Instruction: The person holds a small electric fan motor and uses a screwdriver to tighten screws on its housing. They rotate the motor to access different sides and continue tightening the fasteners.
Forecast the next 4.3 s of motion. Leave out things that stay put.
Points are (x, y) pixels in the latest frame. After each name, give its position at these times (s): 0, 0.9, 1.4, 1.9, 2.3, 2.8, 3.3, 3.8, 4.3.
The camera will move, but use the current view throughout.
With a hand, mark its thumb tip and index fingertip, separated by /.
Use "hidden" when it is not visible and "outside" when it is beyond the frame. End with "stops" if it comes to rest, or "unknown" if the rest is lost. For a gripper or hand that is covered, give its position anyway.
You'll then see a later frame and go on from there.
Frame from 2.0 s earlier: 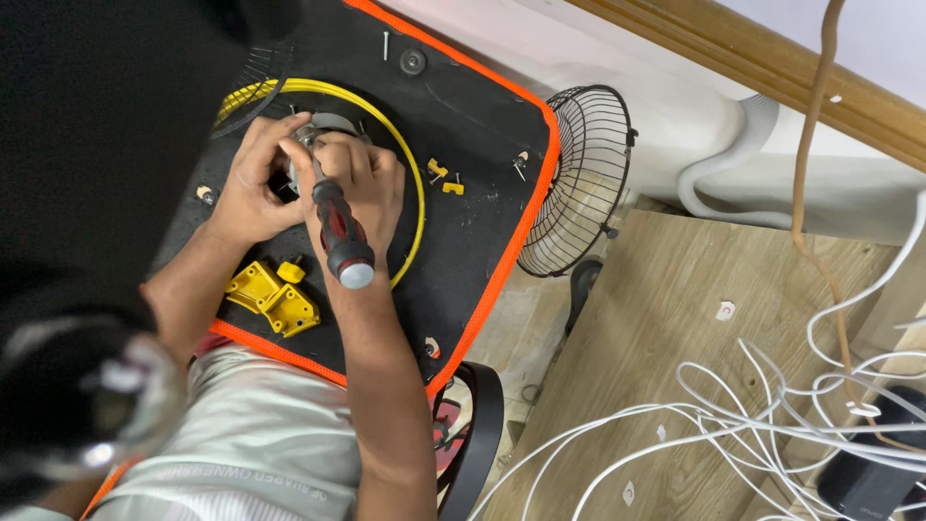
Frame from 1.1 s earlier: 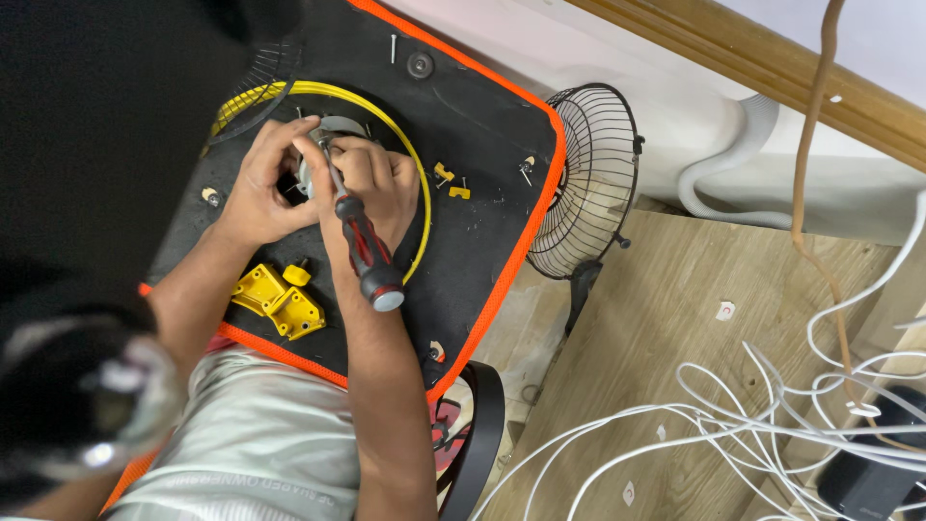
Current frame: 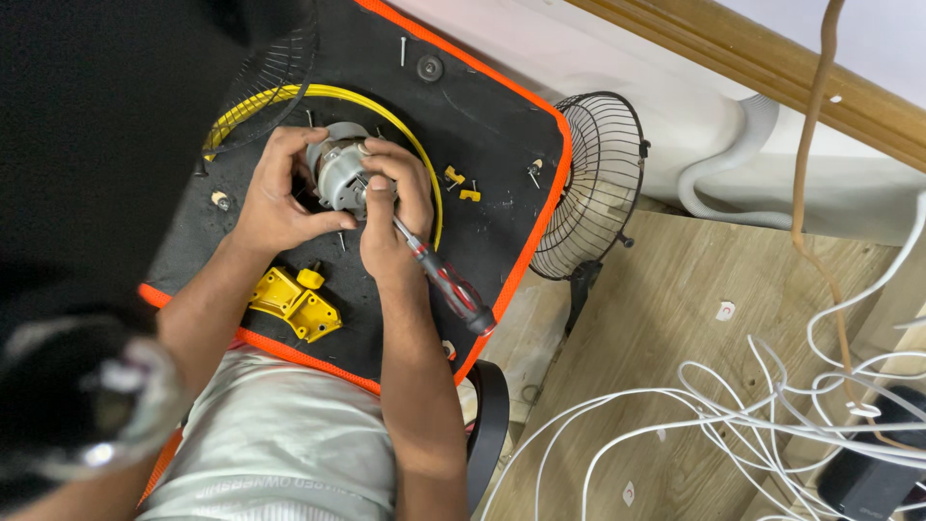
gray metal fan motor: (344, 168) (344, 163) (360, 158) (346, 148) (348, 146) (352, 150) stops
red and black screwdriver: (438, 274) (443, 252) (443, 253) (447, 220) (445, 221) (448, 216) (450, 216) (420, 287) (423, 239)
left hand: (356, 230)/(322, 133) (337, 202)/(319, 122) (354, 209)/(327, 129) (329, 176)/(317, 130) (315, 185)/(290, 106) (309, 175)/(310, 136) (297, 174)/(301, 161) (305, 165)/(290, 159) (316, 180)/(297, 169)
right hand: (375, 178)/(367, 164) (369, 176)/(361, 153) (387, 169)/(387, 137) (378, 166)/(382, 128) (368, 182)/(365, 134) (370, 178)/(375, 141) (375, 176)/(379, 141) (373, 197)/(366, 160) (353, 187)/(341, 160)

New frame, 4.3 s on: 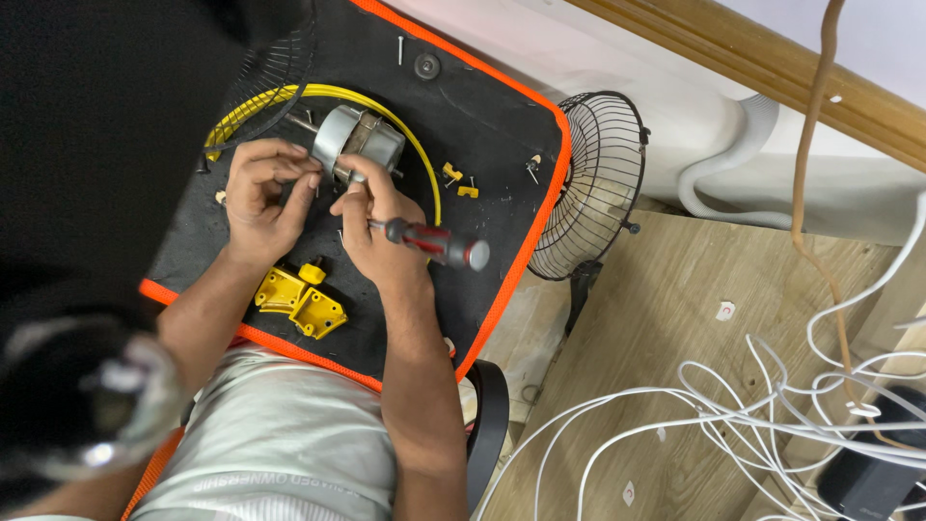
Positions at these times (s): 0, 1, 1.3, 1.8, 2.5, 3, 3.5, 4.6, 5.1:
red and black screwdriver: (422, 237) (352, 156) (362, 155) (427, 143) (426, 143) (424, 142) (377, 140) (382, 143) (382, 148)
left hand: (315, 177)/(296, 166) (309, 173)/(286, 154) (312, 165)/(310, 154) (317, 165)/(310, 156) (315, 161)/(312, 149) (323, 170)/(323, 158) (318, 169)/(314, 145) stops
right hand: (353, 185)/(340, 157) (320, 182)/(321, 166) (325, 181)/(327, 154) (362, 171)/(369, 145) (359, 173)/(366, 148) (359, 173)/(365, 145) (337, 181)/(346, 136) (344, 175)/(350, 145) (345, 176)/(349, 151)

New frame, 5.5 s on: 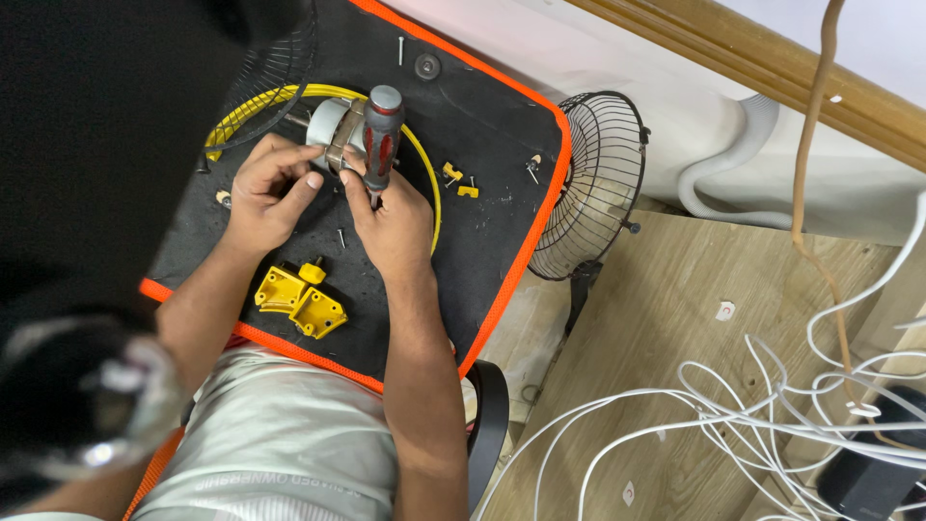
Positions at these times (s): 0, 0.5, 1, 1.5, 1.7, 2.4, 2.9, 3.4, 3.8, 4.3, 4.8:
gray metal fan motor: (346, 137) (348, 138) (355, 136) (348, 136) (345, 136) (348, 142) (338, 141) (338, 149) (331, 154) (329, 157) (321, 179)
red and black screwdriver: (380, 146) (386, 136) (412, 132) (393, 136) (375, 133) (368, 113) (367, 113) (410, 119) (398, 121) (375, 120) (363, 122)
left hand: (321, 180)/(320, 153) (328, 187)/(313, 173) (299, 177)/(317, 161) (295, 180)/(317, 160) (302, 185)/(321, 155) (323, 199)/(325, 150) (332, 199)/(317, 153) (300, 165)/(292, 145) (290, 157)/(291, 136) (289, 158)/(291, 137) (282, 159)/(292, 141)
right hand: (342, 176)/(347, 150) (350, 171)/(357, 162) (357, 168)/(362, 156) (349, 172)/(351, 160) (349, 171)/(354, 161) (371, 162)/(378, 137) (366, 165)/(373, 124) (395, 163)/(392, 138) (376, 158)/(374, 130) (364, 166)/(369, 151) (349, 171)/(362, 149)

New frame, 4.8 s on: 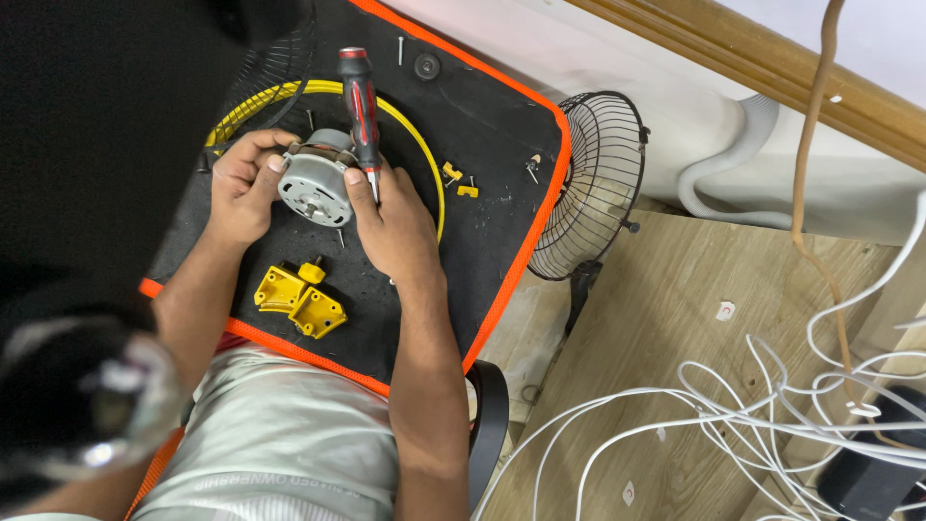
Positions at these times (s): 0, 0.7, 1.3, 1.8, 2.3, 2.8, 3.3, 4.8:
gray metal fan motor: (321, 178) (328, 171) (333, 146) (327, 146) (327, 144) (332, 136) stops
red and black screwdriver: (363, 122) (386, 118) (405, 116) (384, 117) (386, 138) (383, 117) stops
left hand: (282, 158)/(292, 140) (289, 150)/(302, 138) (290, 128)/(308, 124) (282, 126)/(298, 121) (278, 128)/(296, 121) (285, 132)/(301, 124) stops
right hand: (350, 170)/(362, 148) (364, 164)/(364, 134) (378, 161)/(376, 128) (380, 171)/(384, 151) (376, 194)/(390, 169) (278, 202)/(306, 199) (291, 181)/(298, 189) (377, 163)/(379, 162)

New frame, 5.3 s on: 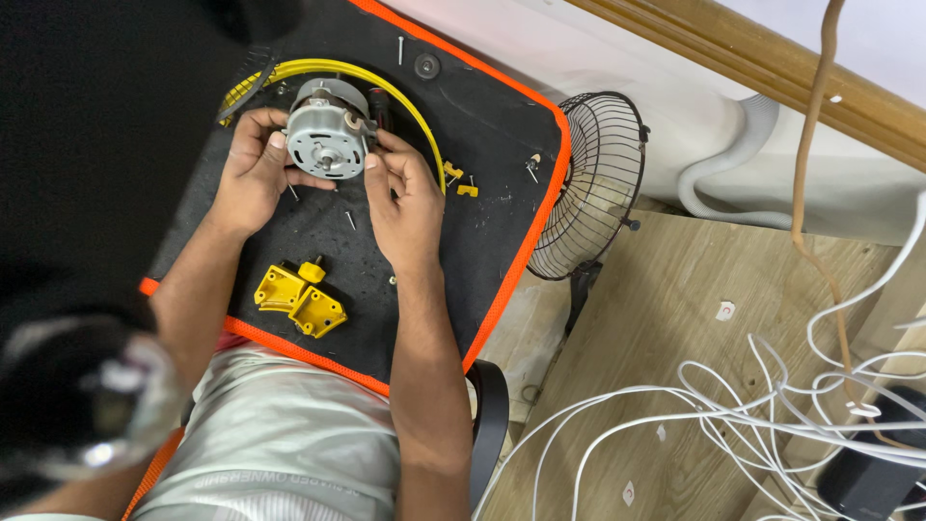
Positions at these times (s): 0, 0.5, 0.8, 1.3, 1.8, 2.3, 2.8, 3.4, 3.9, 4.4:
gray metal fan motor: (328, 130) (329, 131) (329, 131) (329, 132) (329, 132) (329, 132) (330, 132) (333, 137) (333, 147) (328, 149)
left hand: (280, 131)/(291, 119) (280, 130)/(292, 119) (280, 132)/(292, 120) (280, 129)/(293, 117) (281, 129)/(294, 119) (280, 130)/(294, 120) (280, 131)/(295, 119) (279, 136)/(295, 121) (289, 164)/(287, 133) (282, 157)/(279, 139)
right hand: (370, 161)/(372, 162) (371, 162)/(373, 168) (374, 157)/(376, 158) (374, 156)/(377, 157) (374, 159)/(380, 163) (373, 158)/(379, 161) (377, 164)/(385, 142) (376, 156)/(382, 121) (377, 164)/(379, 134) (372, 169)/(371, 141)

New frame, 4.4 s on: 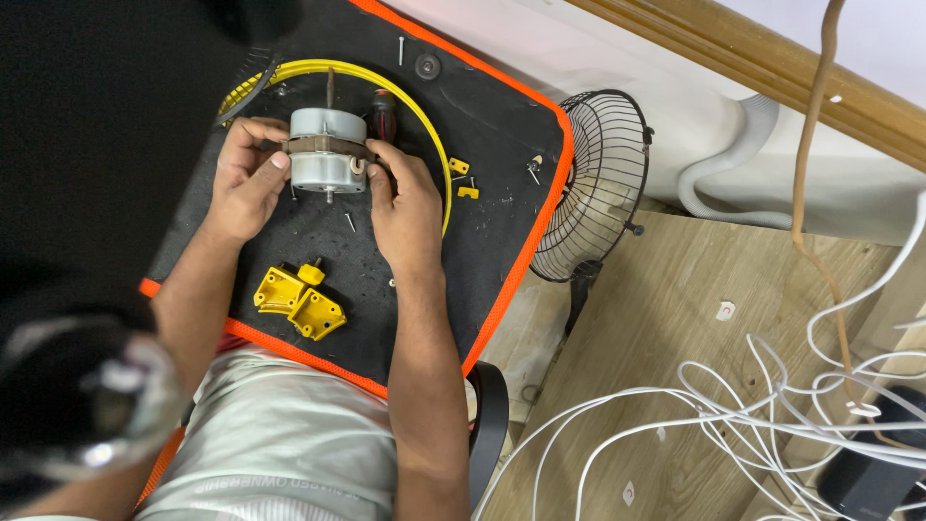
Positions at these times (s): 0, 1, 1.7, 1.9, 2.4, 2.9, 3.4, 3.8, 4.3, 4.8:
gray metal fan motor: (328, 149) (327, 169) (329, 170) (331, 170) (332, 149) (339, 147) stops
left hand: (283, 157)/(279, 139) (279, 165)/(279, 146) (281, 188)/(283, 147) (286, 185)/(283, 150) (292, 160)/(283, 149) (286, 148)/(280, 134) (292, 183)/(302, 154) (312, 196)/(288, 147) (297, 174)/(287, 163) (281, 167)/(296, 156)
right hand: (372, 169)/(371, 141) (385, 177)/(386, 162) (369, 163)/(371, 172) (371, 165)/(372, 173) (370, 168)/(372, 157) (377, 168)/(381, 157) stops

